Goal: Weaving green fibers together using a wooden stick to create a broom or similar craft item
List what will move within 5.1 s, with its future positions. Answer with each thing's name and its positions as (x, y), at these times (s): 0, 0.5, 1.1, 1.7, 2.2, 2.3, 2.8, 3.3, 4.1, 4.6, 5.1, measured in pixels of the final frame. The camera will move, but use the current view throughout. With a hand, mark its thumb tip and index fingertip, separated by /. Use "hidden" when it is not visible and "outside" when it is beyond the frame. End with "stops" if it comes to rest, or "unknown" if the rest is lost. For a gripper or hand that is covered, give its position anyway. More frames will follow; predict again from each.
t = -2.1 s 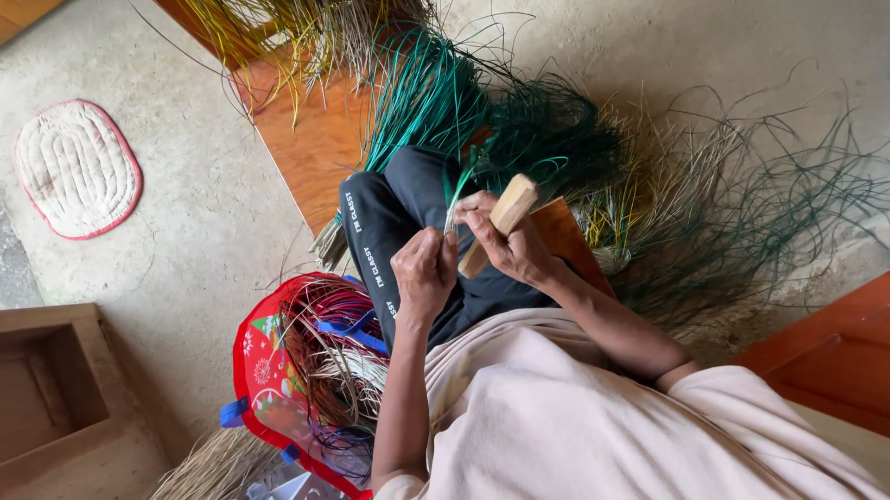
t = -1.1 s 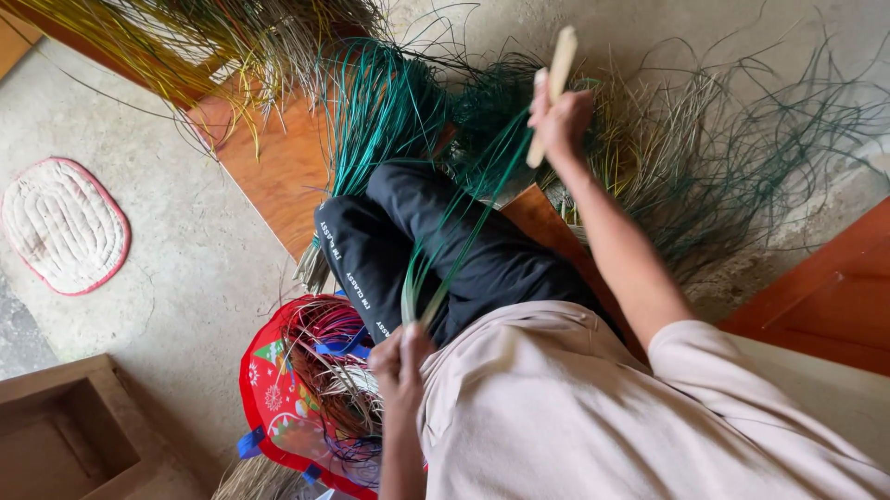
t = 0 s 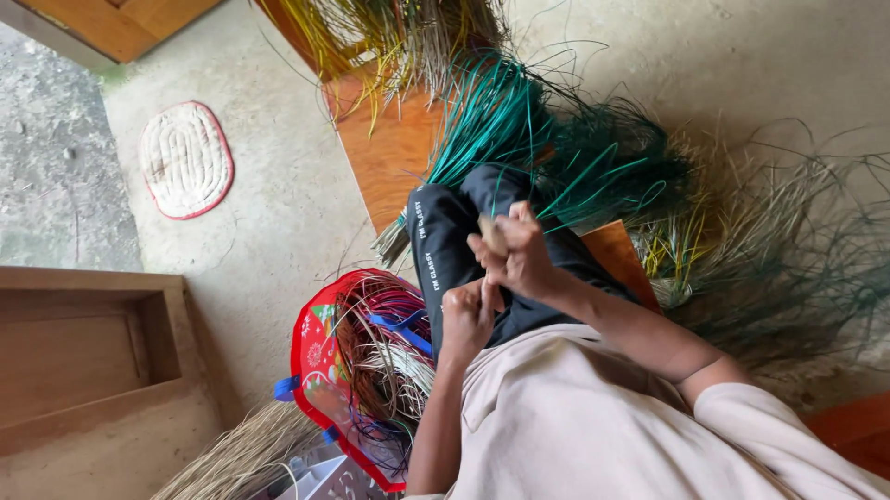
flat wooden stick: (495, 239) (602, 147) (526, 250) (524, 225) (618, 168) (641, 162) (555, 271) (563, 194) (637, 203) (618, 223) (532, 256)
small bunch of green fibers: (526, 229) (518, 264) (520, 218) (513, 254) (502, 236) (472, 230) (528, 199) (536, 235) (495, 185) (493, 203) (530, 206)
left hand: (490, 281)/(500, 316) (466, 357)/(461, 395) (494, 278)/(496, 295) (516, 295)/(504, 327) (440, 310)/(456, 335) (449, 294)/(469, 300) (495, 265)/(507, 294) (526, 287)/(537, 325) (469, 268)/(471, 278) (483, 278)/(486, 269) (500, 279)/(499, 287)
right hand: (466, 244)/(474, 246) (590, 126)/(585, 154) (497, 245)/(492, 254) (499, 216)/(513, 247) (603, 144)/(603, 173) (622, 136)/(630, 152) (531, 267)/(500, 251) (551, 171)/(536, 212) (620, 181)/(599, 188) (600, 202)/(584, 228) (507, 255)/(489, 255)

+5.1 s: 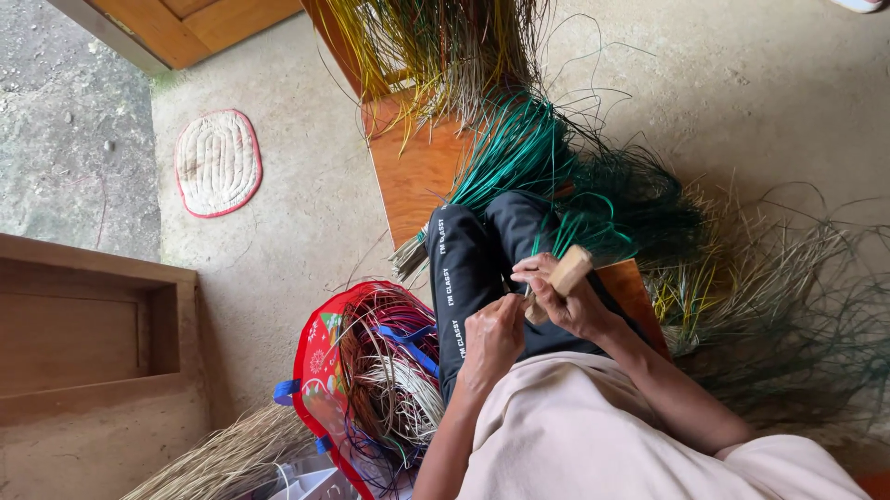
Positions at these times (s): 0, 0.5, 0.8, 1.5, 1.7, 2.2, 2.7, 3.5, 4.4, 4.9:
flat wooden stick: (558, 283) (557, 281) (542, 272) (680, 209) (731, 208) (565, 291) (627, 207) (566, 292) (549, 284) (556, 279)
small bunch of green fibers: (560, 236) (554, 234) (569, 243) (501, 224) (497, 233) (557, 229) (567, 282) (544, 243) (564, 246) (571, 244)
left hand: (523, 303)/(522, 311) (524, 303)/(521, 308) (526, 304)/(513, 320) (476, 295)/(486, 291) (483, 287)/(494, 297) (521, 279)/(525, 316) (535, 345)/(523, 389) (538, 306)/(529, 315) (521, 304)/(522, 296) (523, 298)/(527, 290)
right hand: (534, 280)/(516, 278) (528, 274)/(519, 270) (519, 268)/(523, 292) (668, 184)/(649, 191) (715, 189)/(677, 194) (537, 284)/(513, 278) (614, 190)/(600, 210) (545, 290)/(525, 289) (526, 276)/(539, 307) (531, 269)/(543, 303)

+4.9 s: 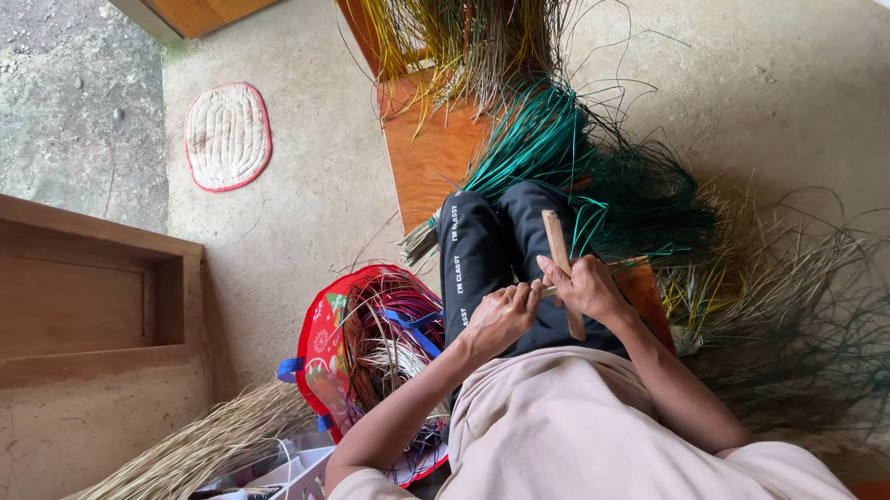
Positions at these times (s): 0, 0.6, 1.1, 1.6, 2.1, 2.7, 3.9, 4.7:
flat wooden stick: (563, 274) (587, 266) (572, 265) (553, 240) (659, 187) (533, 260) (527, 269) (577, 202)
small bunch of green fibers: (581, 239) (565, 255) (578, 255) (576, 245) (498, 230) (528, 226) (523, 238) (526, 297)
left hand: (529, 290)/(534, 283) (531, 276)/(527, 278) (535, 275)/(527, 281) (540, 293)/(519, 313) (427, 275)/(447, 305) (491, 282)/(499, 316) (494, 291)/(497, 297) (502, 387)/(508, 410)
right hand: (539, 261)/(549, 297) (564, 253)/(555, 242) (553, 253)/(534, 249) (535, 221)/(538, 255) (644, 162)/(653, 182) (503, 254)/(503, 274) (509, 263)/(489, 265) (564, 186)/(558, 211)

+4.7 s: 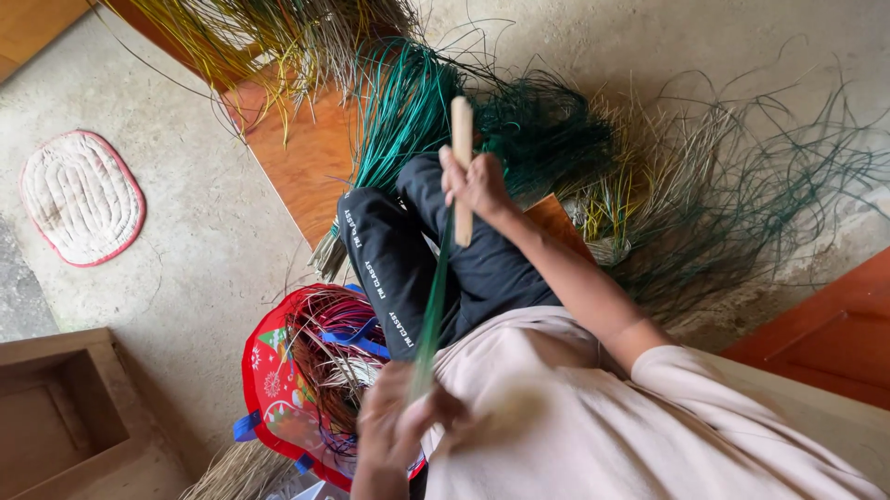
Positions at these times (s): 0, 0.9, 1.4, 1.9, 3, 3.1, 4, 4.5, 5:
flat wooden stick: (462, 171) (445, 193) (530, 107) (575, 209) (500, 147) (527, 125) (449, 268) (493, 150) (483, 235)
small bunch of green fibers: (438, 292) (413, 269) (417, 247) (402, 253) (464, 274) (472, 277) (404, 286) (459, 291) (405, 271)
left hand: (434, 407)/(450, 424) (436, 280)/(446, 300) (394, 309)/(411, 314) (388, 289)/(409, 300) (445, 343)/(458, 354) (441, 361)/(448, 368) (436, 290)/(433, 292) (447, 346)/(443, 376) (398, 282)/(421, 298)
right hand: (443, 158)/(447, 185) (420, 181)/(441, 205) (507, 94)/(524, 114) (540, 189)/(513, 188) (487, 126)/(486, 144) (509, 105)/(503, 130) (423, 264)/(438, 278) (476, 127)/(478, 165) (454, 227)/(435, 235)

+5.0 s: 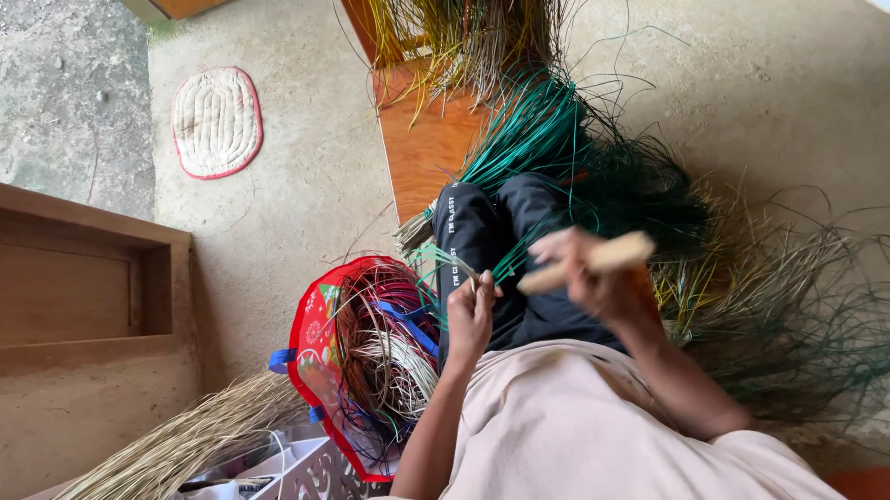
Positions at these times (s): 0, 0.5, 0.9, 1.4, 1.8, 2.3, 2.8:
flat wooden stick: (585, 264) (552, 257) (638, 192) (606, 237) (525, 270) (553, 217) (566, 232)
small bunch of green fibers: (498, 271) (495, 277) (549, 295) (503, 258) (477, 276) (517, 298) (494, 281)
left hand: (486, 279)/(501, 301) (514, 286)/(522, 310) (522, 333)/(518, 355) (494, 274)/(490, 285) (496, 295)/(499, 291) (502, 332)/(497, 345) (455, 297)/(466, 271)
right hand: (563, 246)/(538, 248) (520, 249)/(525, 248) (636, 162)/(614, 197) (584, 218)/(557, 226) (503, 260)/(486, 264) (539, 196)/(540, 222) (549, 225)/(547, 235)

